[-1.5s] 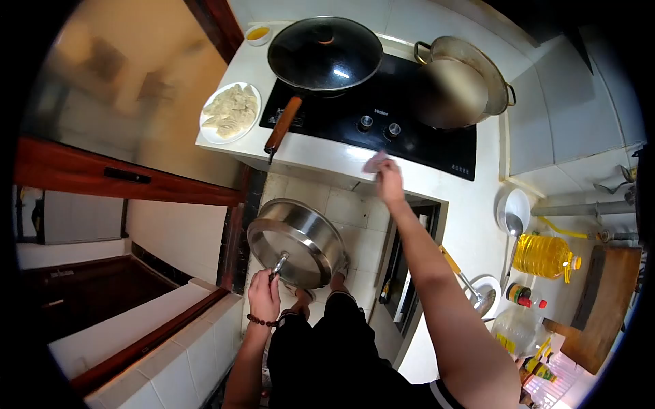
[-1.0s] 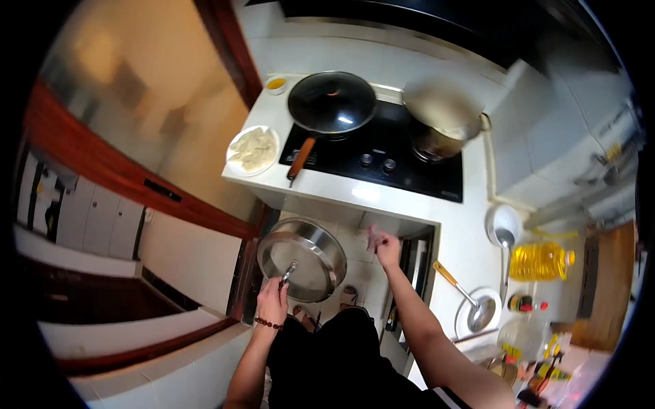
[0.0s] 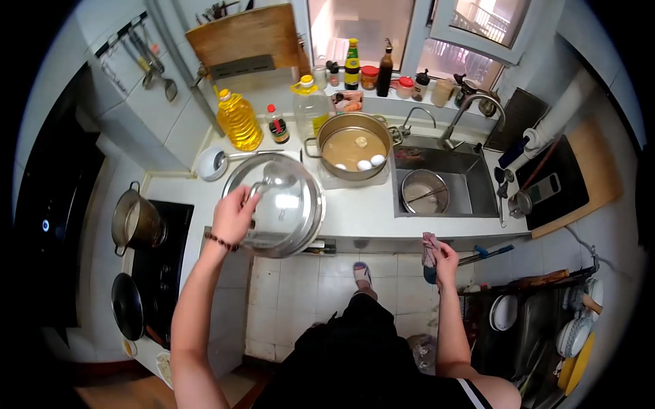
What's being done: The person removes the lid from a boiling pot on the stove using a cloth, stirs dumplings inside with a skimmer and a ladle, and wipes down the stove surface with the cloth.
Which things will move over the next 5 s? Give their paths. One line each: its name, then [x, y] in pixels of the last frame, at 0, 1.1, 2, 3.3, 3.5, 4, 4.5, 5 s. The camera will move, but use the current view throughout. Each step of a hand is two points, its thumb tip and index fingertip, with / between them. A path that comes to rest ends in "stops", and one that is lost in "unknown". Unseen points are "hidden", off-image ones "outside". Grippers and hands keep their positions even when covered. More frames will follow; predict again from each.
steel pot lid with glass top: [274, 202] [357, 133] [350, 133] stops
small mauve cloth: [430, 248] [441, 181] [390, 195] [186, 227] [182, 267] [175, 307] [181, 324] [191, 212]
left hand: [257, 196]/[251, 203] [361, 111]/[353, 117] [295, 174]/[295, 179] [250, 340]/[254, 340] [237, 329]/[241, 329] [237, 354]/[241, 354] [247, 374]/[251, 374] [229, 349]/[233, 350]
right hand: [433, 250]/[432, 242] [444, 180]/[441, 174] [392, 197]/[391, 189] [189, 229]/[188, 225] [185, 265]/[184, 265] [179, 304]/[173, 303] [186, 320]/[182, 322] [196, 213]/[193, 212]

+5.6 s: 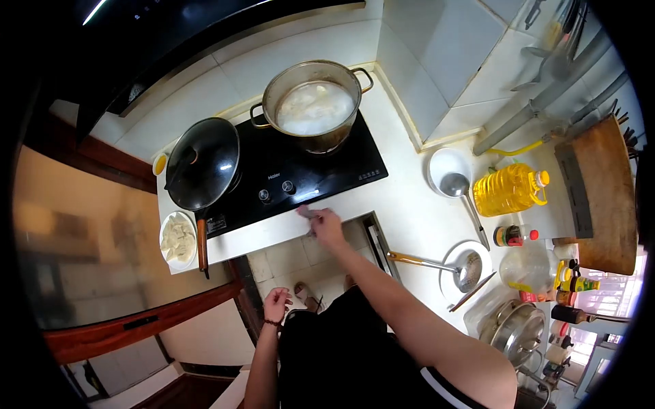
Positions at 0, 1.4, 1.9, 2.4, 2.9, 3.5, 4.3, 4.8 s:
small mauve cloth: [307, 214] [256, 212] [288, 235] [354, 258] [401, 201] [396, 198] stops
left hand: [286, 290]/[288, 291] [235, 299]/[239, 299] [237, 293]/[240, 294] [283, 282]/[284, 281] [313, 252]/[313, 253] [357, 224]/[376, 230] [410, 253]/[409, 259] [419, 258]/[417, 263]
right hand: [316, 222]/[310, 215] [245, 226]/[240, 214] [276, 243]/[274, 237] [341, 270]/[342, 262] [413, 212]/[414, 202] [356, 253]/[356, 244] [474, 311]/[475, 306] [475, 318]/[475, 314]

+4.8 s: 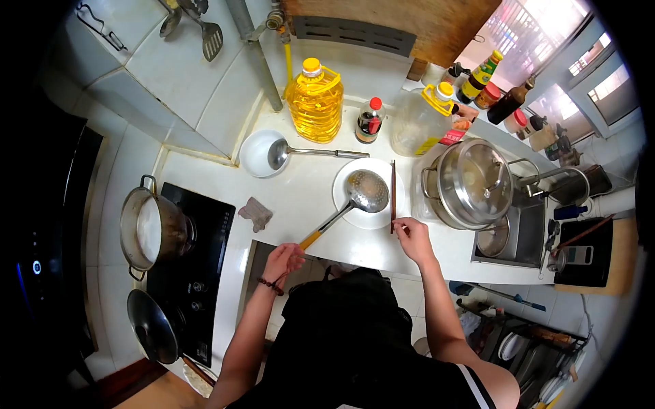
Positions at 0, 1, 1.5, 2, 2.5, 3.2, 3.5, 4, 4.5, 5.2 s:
steel ladle: [306, 152] [306, 152] [306, 152] [299, 152] [301, 149] [276, 146] [270, 140] [252, 172] [216, 209] [186, 244]
left hand: [290, 245]/[298, 247] [247, 308]/[254, 306] [251, 305]/[258, 302] [263, 251]/[270, 250] [260, 258]/[268, 257] [245, 269]/[253, 266] [235, 275]/[242, 271] [263, 255]/[270, 251] [237, 266]/[249, 266] [204, 295]/[213, 299]
right hand: [397, 227]/[396, 222] [275, 228]/[275, 227] [287, 211]/[286, 210] [328, 157]/[326, 145] [336, 151]/[335, 149] [310, 148]/[311, 143] [302, 153]/[304, 148] [261, 206]/[263, 209] [224, 237]/[224, 241] [203, 286]/[193, 281]

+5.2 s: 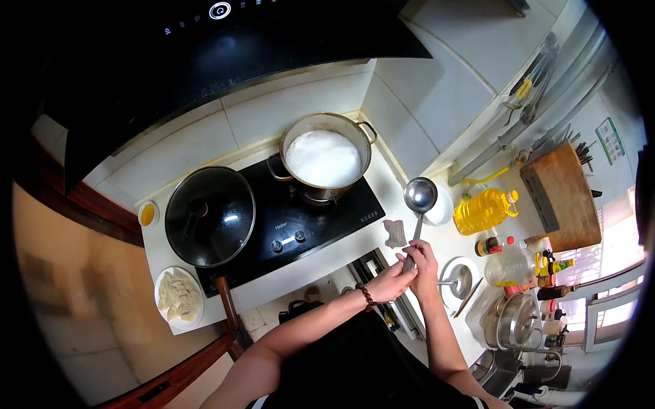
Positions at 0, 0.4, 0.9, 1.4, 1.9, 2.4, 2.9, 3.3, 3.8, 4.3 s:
steel ladle: [419, 221] [419, 225] [421, 233] [427, 244] [477, 231] [478, 209] [479, 205] [477, 210] [463, 218] [465, 217]
left hand: [416, 268]/[413, 274] [406, 274]/[403, 279] [376, 262]/[373, 268] [389, 262]/[385, 272] [427, 252]/[422, 259] [441, 248]/[435, 253] [445, 240]/[438, 247] [443, 241]/[436, 249] [437, 242]/[432, 250] [436, 241]/[430, 248]
right hand: [402, 258]/[405, 249] [423, 244]/[426, 247] [441, 248]/[436, 247] [457, 256]/[450, 254] [494, 245]/[492, 243] [483, 217]/[480, 217] [479, 216]/[479, 214] [472, 226]/[473, 222] [473, 220]/[472, 220] [481, 219]/[480, 219]

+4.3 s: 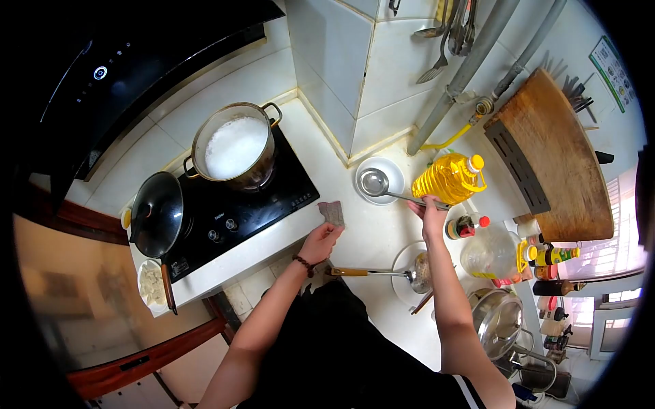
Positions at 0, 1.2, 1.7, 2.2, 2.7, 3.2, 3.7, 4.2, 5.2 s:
steel ladle: [395, 195] [374, 180] [314, 154] [240, 134] [217, 133] [238, 130] [209, 136] [202, 142] [206, 153]
left hand: [341, 229]/[337, 237] [296, 224]/[296, 233] [254, 222]/[255, 230] [208, 227]/[210, 235] [184, 236]/[188, 242] [187, 235]/[190, 242] [187, 236]/[190, 244] [187, 235]/[189, 244] [196, 234]/[198, 243]
right hand: [426, 197]/[426, 197] [423, 172]/[420, 173] [372, 124]/[368, 130] [272, 94]/[273, 100] [229, 108]/[232, 111] [253, 103]/[255, 106] [221, 116]/[224, 120] [213, 141]/[217, 141] [231, 179]/[219, 173]

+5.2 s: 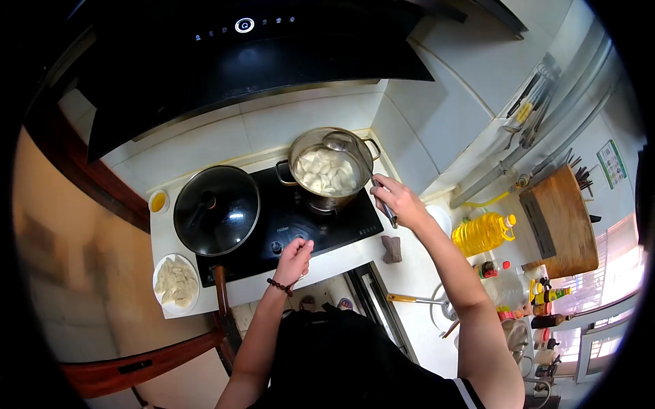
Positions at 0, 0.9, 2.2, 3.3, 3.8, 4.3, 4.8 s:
steel ladle: [363, 169] [371, 174] [462, 242] [454, 242] [451, 241] [452, 244] [464, 231]
left hand: [311, 242]/[309, 251] [332, 247]/[328, 254] [419, 274]/[413, 280] [421, 279]/[417, 285] [416, 279]/[412, 285] [416, 278]/[411, 285] [424, 275]/[418, 281]
right hand: [383, 199]/[378, 191] [387, 208]/[382, 198] [464, 272]/[463, 265] [466, 271]/[464, 268] [465, 268]/[464, 265] [467, 268]/[465, 263] [470, 258]/[471, 256]

